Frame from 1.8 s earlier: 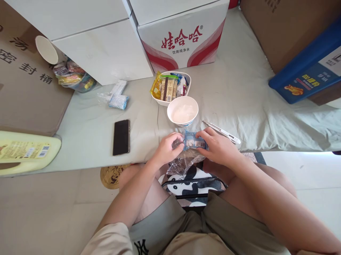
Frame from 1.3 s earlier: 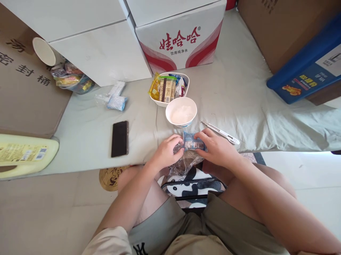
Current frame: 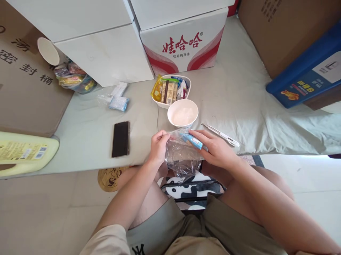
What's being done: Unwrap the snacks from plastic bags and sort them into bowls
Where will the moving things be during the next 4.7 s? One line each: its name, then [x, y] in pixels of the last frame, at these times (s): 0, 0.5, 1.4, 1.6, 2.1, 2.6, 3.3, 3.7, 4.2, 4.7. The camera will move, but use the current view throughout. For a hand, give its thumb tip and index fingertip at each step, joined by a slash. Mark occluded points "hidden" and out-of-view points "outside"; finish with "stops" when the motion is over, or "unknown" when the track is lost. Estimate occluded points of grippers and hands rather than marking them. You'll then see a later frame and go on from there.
blue snack packet: [194, 141] [214, 123] [209, 101] [193, 95] [182, 107] [175, 92] stops
clear plastic bag: [182, 153] [183, 145] [181, 146] [181, 144] [179, 147] [173, 150] [173, 148] [176, 142] [180, 147] [178, 148]
left hand: [171, 134]/[167, 141] [158, 133]/[152, 142] [164, 135]/[158, 143] [161, 136]/[156, 143] [167, 136]/[161, 143] [162, 139]/[154, 145] [158, 131]/[155, 129] [172, 173]/[177, 159] [159, 153]/[162, 138] [150, 138]/[150, 138]
right hand: [198, 145]/[187, 131] [214, 128]/[203, 116] [198, 110]/[201, 97] [199, 97]/[206, 87] [190, 105]/[202, 102] [175, 86]/[180, 82] [195, 159]/[188, 149] [197, 160]/[190, 148] [209, 152]/[211, 154] [210, 150]/[213, 148]

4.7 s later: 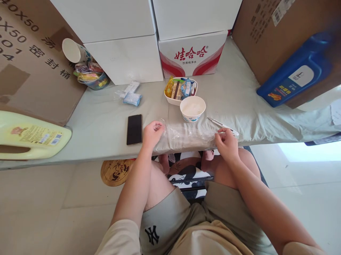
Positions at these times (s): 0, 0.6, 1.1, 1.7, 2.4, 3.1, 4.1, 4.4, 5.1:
clear plastic bag: [188, 135] [191, 136] [188, 136] [188, 138] [190, 139] [186, 143] [185, 136] stops
left hand: [163, 127]/[163, 126] [166, 129]/[168, 127] [165, 131]/[165, 130] [166, 131]/[167, 129] [168, 133]/[170, 132] [170, 127]/[167, 121] [182, 126]/[181, 123] [179, 124]/[178, 125] [178, 123]/[179, 124]
right hand: [215, 135]/[217, 134] [204, 153]/[206, 136] [210, 136]/[210, 136] [210, 139]/[210, 137] [210, 140]/[208, 140] [178, 140]/[183, 142] [191, 128]/[185, 124] [196, 125]/[192, 125] [196, 127]/[190, 124]

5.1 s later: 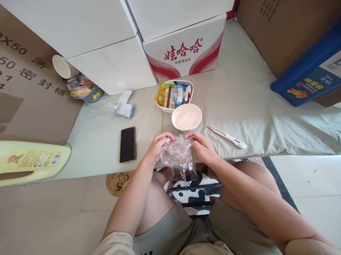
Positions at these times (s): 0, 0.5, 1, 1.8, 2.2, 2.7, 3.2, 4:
clear plastic bag: [178, 154] [177, 156] [176, 158] [179, 150] [183, 149] [178, 152] stops
left hand: [171, 140]/[173, 140] [176, 140]/[173, 136] [178, 141]/[175, 137] [176, 143]/[174, 136] [179, 143]/[180, 138] [169, 138]/[170, 139] [172, 141]/[172, 140] [174, 141]/[172, 141]
right hand: [192, 143]/[185, 140] [185, 144]/[185, 141] [185, 146]/[182, 145] [186, 143]/[188, 143] [186, 142]/[184, 144] [190, 141]/[184, 143] [188, 136]/[185, 140] [188, 136]/[186, 141]

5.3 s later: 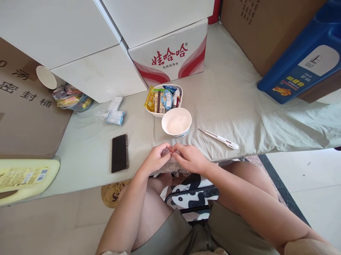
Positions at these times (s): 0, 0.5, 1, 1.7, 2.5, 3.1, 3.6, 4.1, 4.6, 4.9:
clear plastic bag: [172, 163] [171, 163] [171, 158] [169, 149] [173, 149] [171, 155] [172, 155] [172, 158] stops
left hand: [172, 153]/[172, 154] [172, 152]/[172, 154] [170, 150]/[168, 151] [166, 145]/[160, 136] [170, 150]/[166, 144] [171, 153]/[172, 153] [173, 151]/[172, 151] [172, 152]/[173, 152] [172, 154]/[174, 156] [172, 154]/[173, 156]
right hand: [174, 154]/[172, 155] [174, 154]/[172, 155] [178, 151]/[173, 152] [177, 148]/[178, 140] [178, 150]/[175, 148] [173, 154]/[171, 147] [175, 152]/[173, 150] [174, 153]/[173, 152] [175, 155]/[175, 155] [176, 155]/[175, 155]

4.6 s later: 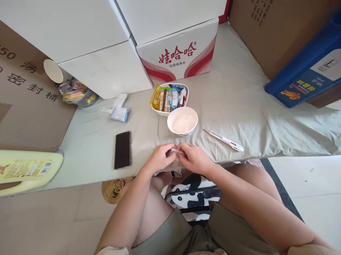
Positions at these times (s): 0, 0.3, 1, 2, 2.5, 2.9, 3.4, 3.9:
clear plastic bag: [176, 157] [176, 158] [179, 156] [186, 157] [183, 158] [156, 134] [149, 134] [150, 135]
light blue snack in clear wrap: [119, 114] [119, 114] [119, 114] [119, 114] [119, 114] [119, 114] [119, 117] [143, 98]
left hand: [176, 153]/[177, 155] [176, 153]/[177, 155] [179, 152]/[177, 149] [162, 134]/[164, 135] [164, 134]/[166, 137] [145, 134]/[156, 128] [148, 132]/[148, 129] [147, 136]/[149, 125]
right hand: [179, 154]/[179, 154] [180, 155]/[179, 154] [185, 151]/[183, 151] [188, 150]/[187, 151] [184, 150]/[184, 152] [161, 134]/[164, 131] [120, 125]/[120, 114] [138, 118]/[136, 98]

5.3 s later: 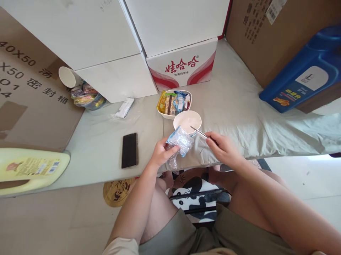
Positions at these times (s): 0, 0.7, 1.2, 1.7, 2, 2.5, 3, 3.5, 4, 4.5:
clear plastic bag: [173, 161] [166, 154] [167, 156] [173, 168] stops
light blue snack in clear wrap: [180, 140] [166, 132] [172, 135] [184, 147] [186, 147] stops
white utility knife: [209, 137] [209, 142] [222, 136] stops
left hand: [180, 146]/[178, 144] [166, 139]/[165, 137] [171, 141]/[169, 140] [183, 153]/[181, 151] [185, 154]/[185, 151] [185, 151]/[184, 151] [185, 152]/[183, 151] [185, 153]/[184, 153] [185, 151]/[184, 151] [186, 150]/[181, 152]
right hand: [206, 139]/[203, 140] [205, 141]/[202, 141] [222, 136]/[217, 132] [196, 153]/[191, 143] [199, 150]/[193, 143] [199, 150]/[194, 143] [200, 149]/[194, 143] [201, 151]/[194, 145] [200, 152]/[193, 144] [198, 149]/[195, 147]

